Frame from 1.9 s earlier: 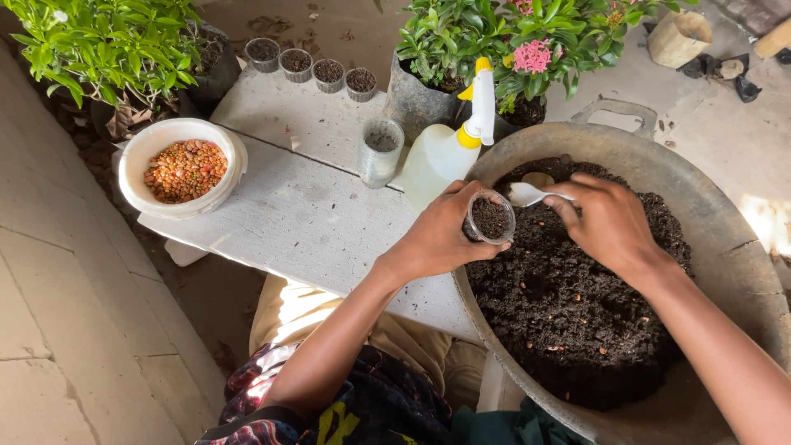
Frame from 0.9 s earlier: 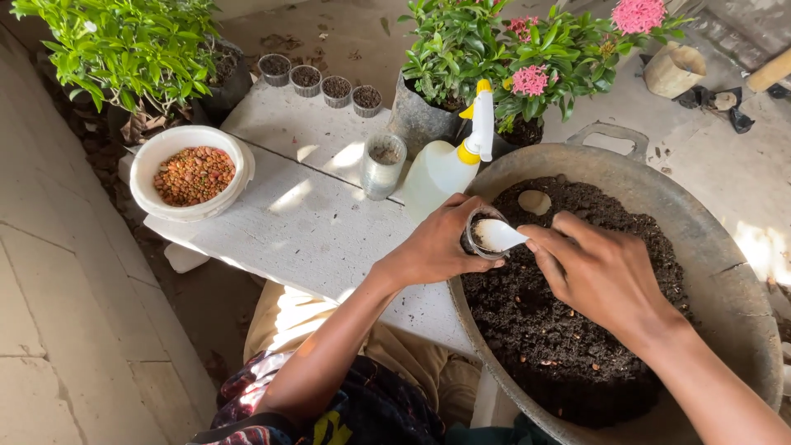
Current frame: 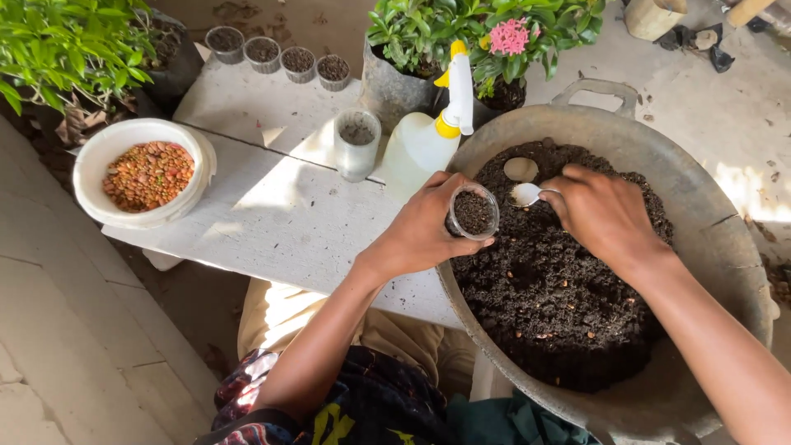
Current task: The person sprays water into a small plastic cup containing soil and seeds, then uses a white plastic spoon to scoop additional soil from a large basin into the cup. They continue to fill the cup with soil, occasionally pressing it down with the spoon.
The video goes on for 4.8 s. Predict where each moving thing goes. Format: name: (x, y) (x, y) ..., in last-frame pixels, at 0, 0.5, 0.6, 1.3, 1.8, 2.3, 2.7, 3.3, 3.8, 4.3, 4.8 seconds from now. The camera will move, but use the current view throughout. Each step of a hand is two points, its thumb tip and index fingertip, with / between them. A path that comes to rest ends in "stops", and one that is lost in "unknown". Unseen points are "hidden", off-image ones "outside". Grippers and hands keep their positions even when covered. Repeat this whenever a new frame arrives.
white plastic spoon: (529, 194) (524, 188) (529, 181) (506, 187) (525, 178) (528, 191) (518, 196) (528, 194) (521, 190) (510, 188) (509, 187)
right hand: (548, 197)/(544, 191) (548, 192)/(539, 183) (551, 185)/(544, 179) (530, 194)/(521, 190) (544, 184)/(539, 175) (549, 198)/(544, 187) (550, 210)/(544, 193) (561, 202)/(554, 193) (552, 195)/(543, 199) (538, 190)/(524, 186) (533, 193)/(520, 186)

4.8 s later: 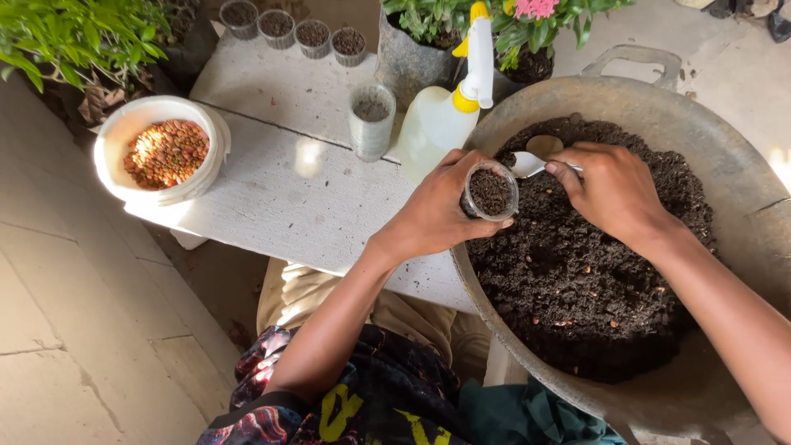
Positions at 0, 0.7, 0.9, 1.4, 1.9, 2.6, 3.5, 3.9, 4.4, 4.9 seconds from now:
white plastic spoon: (530, 164) (532, 173) (544, 162) (533, 187) (566, 151) (521, 172) (544, 162) (547, 166) (600, 158) (541, 182)
right hand: (556, 170)/(542, 163) (566, 181)/(558, 173) (573, 176)/(573, 166) (575, 188)/(563, 186) (605, 155)/(598, 148) (547, 175)/(545, 172) (577, 166)/(570, 153) (584, 170)/(576, 160) (646, 163)/(637, 150) (577, 182)/(562, 182)

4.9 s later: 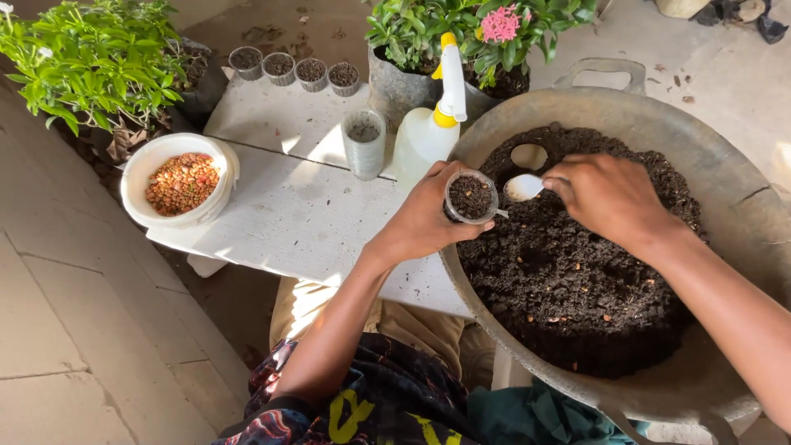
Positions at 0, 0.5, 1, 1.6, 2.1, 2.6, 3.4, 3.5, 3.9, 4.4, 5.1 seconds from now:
white plastic spoon: (526, 187) (537, 168) (516, 181) (488, 198) (538, 159) (526, 187) (514, 184) (516, 181) (508, 174) (522, 167) (506, 165)
right hand: (559, 184)/(546, 186) (563, 171)/(551, 157) (562, 171)/(543, 165) (529, 196)/(512, 195) (572, 159)/(559, 156) (572, 188)/(543, 180) (547, 180)/(526, 178) (552, 178)/(528, 174) (536, 179)/(531, 181) (546, 165)/(535, 156) (542, 164)/(530, 159)

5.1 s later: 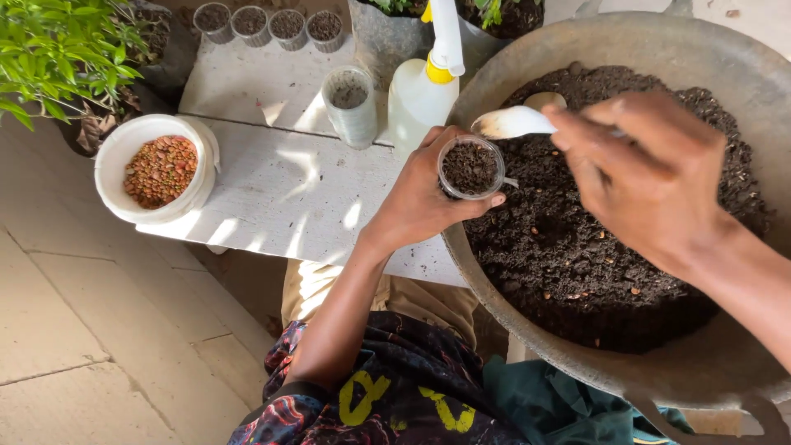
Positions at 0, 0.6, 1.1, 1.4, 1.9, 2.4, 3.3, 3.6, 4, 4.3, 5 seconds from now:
small clear plastic cup of soil: (471, 168) (468, 168) (475, 163) (467, 171) (464, 174) stops
white plastic spoon: (518, 122) (502, 160) (500, 162) (499, 174) (484, 173) (544, 125) (547, 120) (537, 128) (536, 131) (529, 132) (524, 139)
left hand: (501, 202)/(489, 153) (504, 208)/(488, 144) (497, 197)/(473, 132) (497, 202)/(448, 152) (497, 201)/(450, 150) (487, 198)/(456, 130) (485, 197)/(462, 140) stops
right hand: (563, 117)/(548, 113) (552, 156)/(531, 155) (574, 163)/(526, 154) (556, 172)/(526, 169) (541, 175)/(509, 163) (578, 120)/(570, 121) (566, 113)/(576, 116) (571, 113)/(576, 132) (554, 127)/(560, 122) (556, 126)/(553, 122) (564, 133)/(561, 116)

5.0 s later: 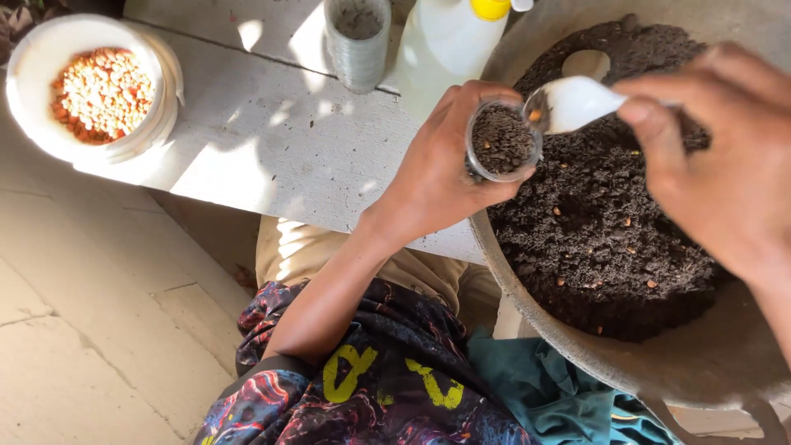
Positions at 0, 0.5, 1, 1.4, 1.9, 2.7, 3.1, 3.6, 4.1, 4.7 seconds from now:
white plastic spoon: (578, 104) (558, 154) (532, 141) (553, 127) (601, 94) (611, 109) (593, 108) (582, 107) (611, 73) (568, 120)
left hand: (531, 171)/(517, 100) (516, 182)/(518, 102) (530, 176)/(519, 104) (531, 173)/(518, 96) (531, 172)/(522, 103) (531, 171)/(522, 101) (531, 169)/(524, 100) (534, 169)/(523, 102) stops
right hand: (630, 103)/(631, 81) (611, 156)/(612, 136) (581, 147)/(576, 127) (616, 124)/(610, 115) (632, 86)/(646, 79) (642, 95)/(635, 94) (627, 98)/(615, 92) (609, 97)/(611, 91) (661, 61)/(650, 58) (619, 127)/(624, 113)

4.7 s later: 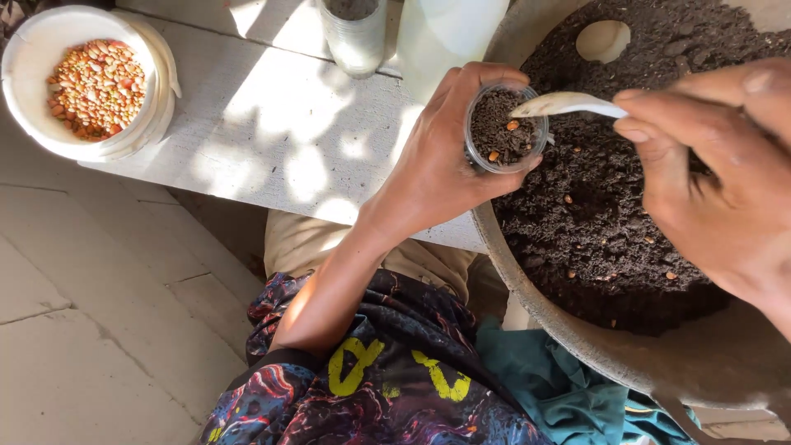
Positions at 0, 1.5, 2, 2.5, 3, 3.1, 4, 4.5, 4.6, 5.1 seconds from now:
small clear plastic cup of soil: (504, 127) (506, 136) (505, 142) (499, 139) (493, 141) (492, 141) (494, 142) (496, 140) (496, 139) (506, 138)
white plastic spoon: (571, 104) (538, 125) (533, 131) (600, 69) (595, 73) (604, 73) (605, 86) (599, 91) (603, 87) (620, 79)
left hand: (539, 157)/(523, 82) (541, 176)/(530, 88) (538, 182)/(536, 104) (531, 174)/(525, 103) (525, 176)/(516, 99) (524, 175)/(515, 101) (526, 173)/(518, 102) (527, 174)/(520, 99) (529, 173)/(521, 98) (539, 173)/(529, 97)
right hand: (628, 111)/(633, 94) (599, 96)/(592, 108) (596, 106)/(581, 120) (645, 59)/(633, 54) (618, 72)/(626, 62) (632, 66)/(635, 59) (650, 79)/(628, 74) (643, 79)/(624, 75) (643, 77)/(631, 67) (681, 63)/(662, 58)

